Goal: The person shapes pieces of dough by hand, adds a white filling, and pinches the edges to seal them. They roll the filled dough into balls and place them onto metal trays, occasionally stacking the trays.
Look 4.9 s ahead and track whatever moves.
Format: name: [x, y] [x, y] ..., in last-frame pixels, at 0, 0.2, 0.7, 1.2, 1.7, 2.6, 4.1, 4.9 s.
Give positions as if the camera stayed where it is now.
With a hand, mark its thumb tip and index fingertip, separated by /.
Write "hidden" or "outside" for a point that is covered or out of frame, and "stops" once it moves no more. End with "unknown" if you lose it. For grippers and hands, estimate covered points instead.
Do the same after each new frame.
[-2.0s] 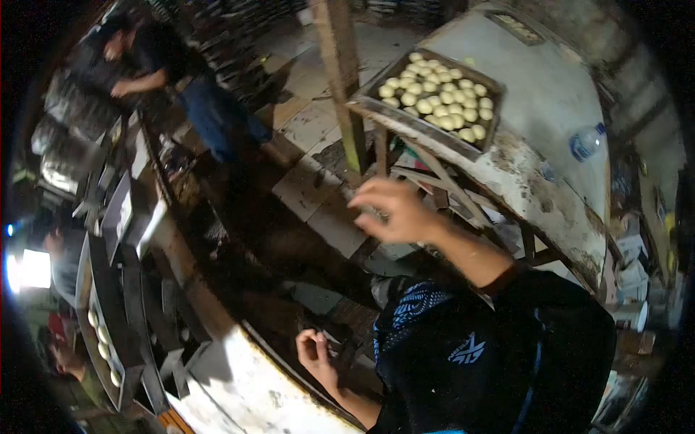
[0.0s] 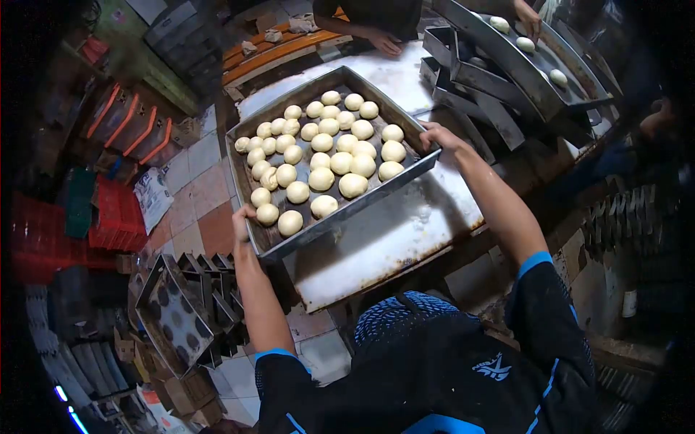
metal tray of dough balls: [326, 157] [320, 148] [321, 143] [316, 144] stops
pale dough ball: [324, 206] [324, 206] [324, 206] [353, 177] [375, 329] [383, 245] [358, 297] [481, 315]
left hand: [280, 229]/[288, 223] [264, 210]/[265, 208] [268, 192]/[258, 186] [386, 174]/[364, 164] [387, 348]/[365, 331] [377, 245]/[386, 230] [375, 318]/[340, 294] [462, 345]/[472, 307]
right hand: [453, 168]/[432, 148] [419, 148]/[401, 133] [398, 132]/[389, 115] [449, 176]/[440, 163] [390, 361]/[377, 343] [412, 202]/[405, 193] [380, 312]/[377, 304] [504, 320]/[509, 305]

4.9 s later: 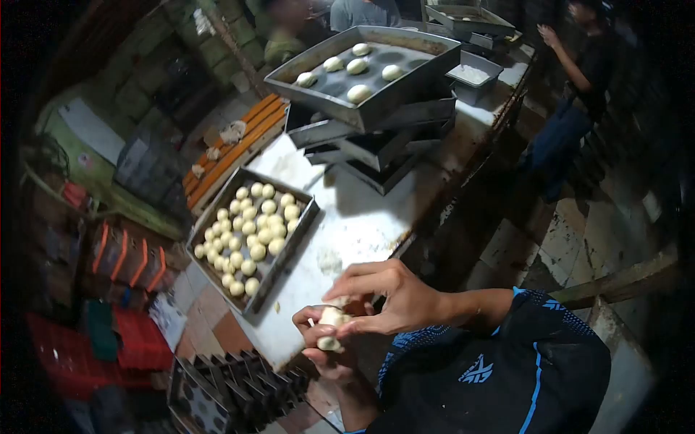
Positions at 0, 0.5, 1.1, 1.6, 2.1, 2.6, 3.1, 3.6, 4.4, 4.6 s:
pale dough ball: [332, 325] [384, 130] [397, 28] [387, 53] stops
pale dough ball: [257, 252] [257, 252] [257, 252] [257, 252] [271, 238] [262, 253] [277, 365] [247, 300] [237, 370] [259, 409]
pale dough ball: hidden hidden hidden hidden hidden [302, 245] [347, 292] [277, 242] stops
left hand: [312, 356]/[327, 320] [421, 119]/[390, 124] [430, 115]/[414, 92] [319, 212]/[314, 209] [277, 223]/[268, 235] [264, 249]/[264, 252] [273, 363]/[266, 363] [244, 302]/[233, 298] [240, 375]/[226, 359] [272, 409]/[255, 391]
right hand: [344, 324]/[333, 308] [408, 146]/[401, 136] [391, 20]/[389, 28] [391, 19]/[380, 13] [414, 109]/[403, 97] [339, 251]/[331, 249] [338, 303]/[328, 295] [267, 241]/[259, 229] [263, 372]/[242, 364] [259, 408]/[249, 399]

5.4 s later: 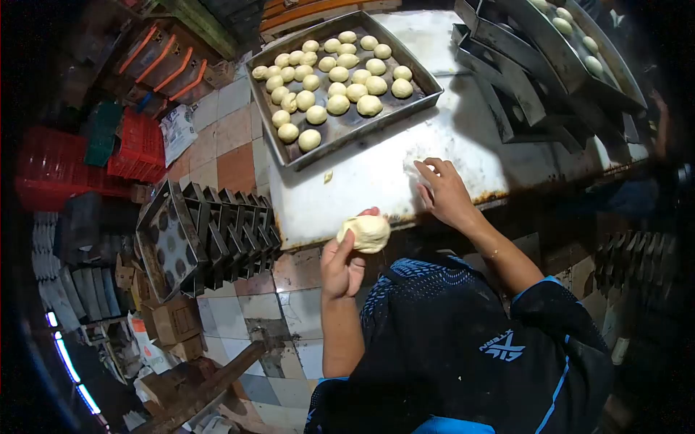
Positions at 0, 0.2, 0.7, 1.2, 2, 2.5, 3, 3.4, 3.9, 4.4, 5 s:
pale dough ball: [365, 233] [370, 184] [410, 127] [435, 112] [315, 344] [297, 372] [522, 265] [637, 130] hidden hidden hidden
left hand: [348, 230]/[366, 213] [356, 188]/[358, 171] [399, 129]/[399, 125] [417, 116]/[416, 108] [334, 336]/[320, 279] [350, 344]/[321, 324] [517, 285]/[467, 194] [629, 135]/[615, 137] [637, 151]/[635, 121] [289, 214]/[284, 219] [190, 255]/[191, 252]
right hand: [419, 187]/[416, 169] [435, 177]/[430, 166] [448, 150]/[442, 147] [432, 153]/[426, 124] [351, 322]/[345, 317] [332, 358]/[335, 346] [498, 280]/[520, 256] [636, 155]/[637, 136] [631, 69]/[625, 62] [611, 54]/[616, 40] [449, 28]/[451, 14]

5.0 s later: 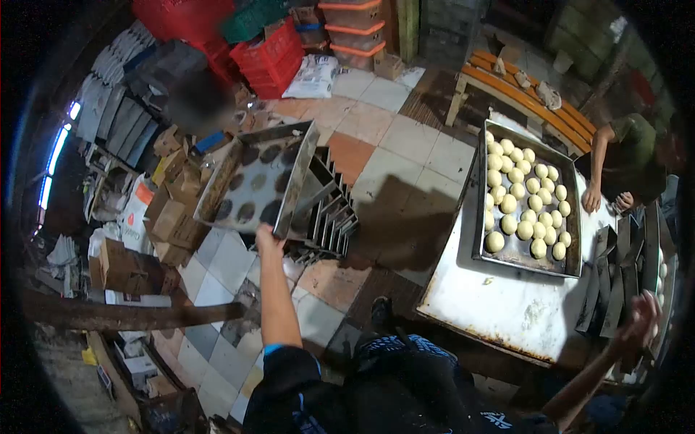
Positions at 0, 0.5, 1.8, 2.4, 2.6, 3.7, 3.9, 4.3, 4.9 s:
pale dough ball: [539, 248] [539, 248] [539, 248] [536, 243] [596, 300] outside [479, 407] [514, 356] [531, 325]
metal baking tray with dark round marks: [258, 182] [543, 170] hidden hidden hidden hidden hidden hidden hidden
left hand: [268, 224]/[271, 221] [320, 254]/[326, 267] [632, 255]/[630, 253] [544, 250]/[531, 237] [600, 309]/[599, 288] outside/[461, 429] [475, 406]/[484, 401] [516, 356]/[519, 338] [538, 318]/[533, 309]
right hand: [639, 313]/[644, 296] [617, 361]/[627, 278] unknown

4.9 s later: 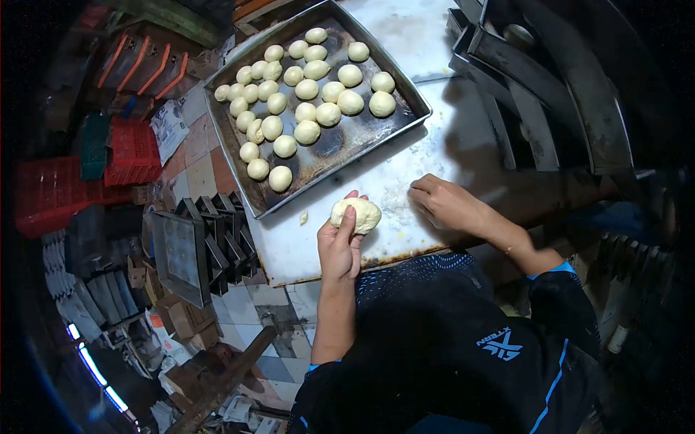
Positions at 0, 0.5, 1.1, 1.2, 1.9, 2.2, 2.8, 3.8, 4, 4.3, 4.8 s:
pale dough ball: [356, 215] [373, 199] [298, 287] [287, 315] [279, 409] [314, 422] [587, 298] hidden hidden hidden hidden
pale dough ball: [307, 132] [307, 132] [307, 132] [307, 132] [307, 132] [307, 132] [307, 132] [307, 132] [307, 132] [313, 135] [362, 363]
left hand: [346, 208]/[352, 194] [358, 194]/[368, 178] [299, 298]/[283, 269] [314, 330]/[265, 311] [296, 413]/[266, 414] outside/[319, 430] [647, 328]/[643, 293] [532, 199]/[534, 177] [323, 132]/[312, 130] [333, 130]/[313, 136] [372, 384]/[340, 342]
right hand: [429, 207]/[419, 199] [398, 195]/[384, 180] [315, 284]/[311, 268] [296, 327]/[293, 308] [287, 429]/[273, 426] outside/[314, 433] [626, 306]/[635, 289] unknown

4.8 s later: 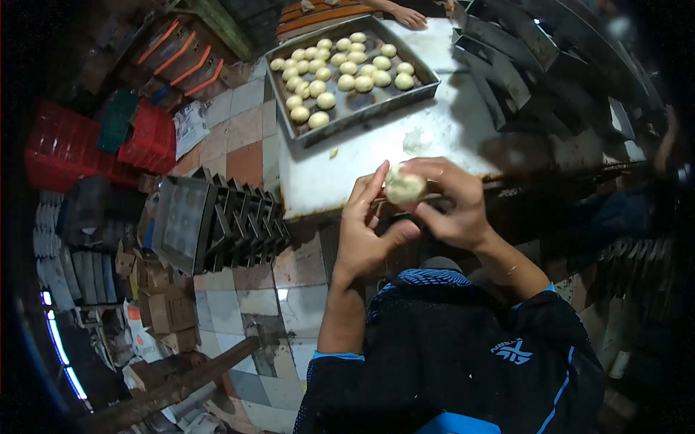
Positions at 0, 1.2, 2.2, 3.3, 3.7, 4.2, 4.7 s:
pale dough ball: [404, 187] [353, 130] [391, 106] [265, 320] [372, 264] [580, 100] hidden
left hand: [416, 215]/[384, 160] [340, 130]/[346, 125] [377, 107]/[383, 102] [305, 320]/[259, 302] [377, 292]/[373, 262] [611, 114]/[596, 108] [630, 103]/[625, 72]
right hand: [411, 207]/[403, 174] [428, 134]/[416, 133] [416, 102]/[405, 95] [282, 335]/[269, 318] [403, 276]/[392, 254] [612, 119]/[613, 96] unknown

